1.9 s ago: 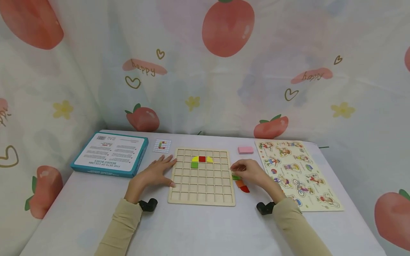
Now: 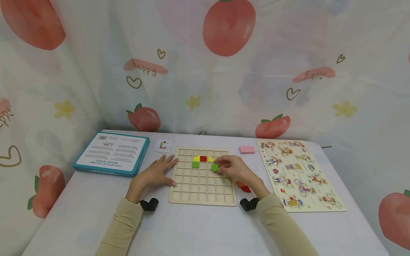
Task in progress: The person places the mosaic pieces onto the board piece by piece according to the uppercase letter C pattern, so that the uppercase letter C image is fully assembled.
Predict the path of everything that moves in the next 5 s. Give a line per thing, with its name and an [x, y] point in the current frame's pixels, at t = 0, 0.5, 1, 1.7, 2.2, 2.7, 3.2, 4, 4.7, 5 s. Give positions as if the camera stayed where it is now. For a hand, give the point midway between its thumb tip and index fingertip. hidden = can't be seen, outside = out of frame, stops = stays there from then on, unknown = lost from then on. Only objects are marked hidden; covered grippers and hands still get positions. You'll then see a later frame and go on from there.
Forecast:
green square tile: [215, 168] [204, 170] [196, 170] stops
right hand: [223, 167] [212, 169] [204, 170] [204, 172] [217, 171] [234, 168] [249, 167] [254, 174] [251, 174] [250, 175]

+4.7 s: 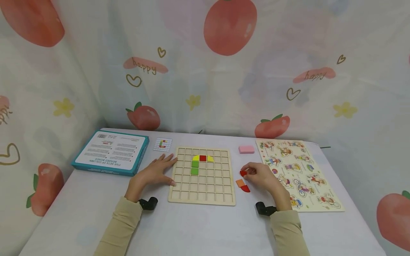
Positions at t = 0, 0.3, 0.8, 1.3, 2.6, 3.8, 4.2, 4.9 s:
red quarter-circle tile: [243, 173] [243, 173] [239, 168] [230, 166] [202, 173] [194, 177] stops
right hand: [250, 174] [250, 175] [245, 169] [237, 166] [208, 172] [200, 178] [200, 177] [212, 174]

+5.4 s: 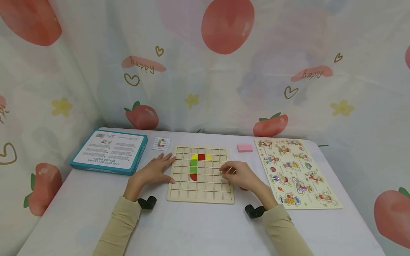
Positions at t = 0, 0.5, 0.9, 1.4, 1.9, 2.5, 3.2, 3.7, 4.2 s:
orange square tile: [239, 181] [239, 181] [238, 181] [238, 177] [228, 176] [215, 174] [204, 176] [200, 177] [201, 178]
right hand: [229, 174] [242, 176] [244, 181] [243, 177] [235, 174] [224, 173] [212, 176] [208, 177] [212, 176]

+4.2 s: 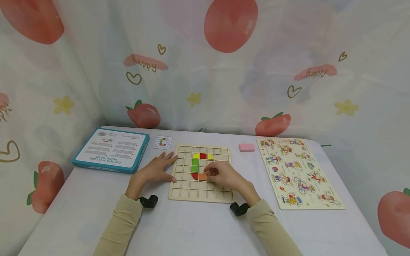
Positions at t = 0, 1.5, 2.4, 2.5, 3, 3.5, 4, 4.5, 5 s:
red quarter-circle tile: [246, 188] [246, 188] [242, 185] [242, 184] [235, 178] [224, 176] [213, 177] stops
right hand: [213, 176] [254, 187] [250, 183] [249, 182] [242, 176] [230, 173] [220, 175] [217, 174] unknown

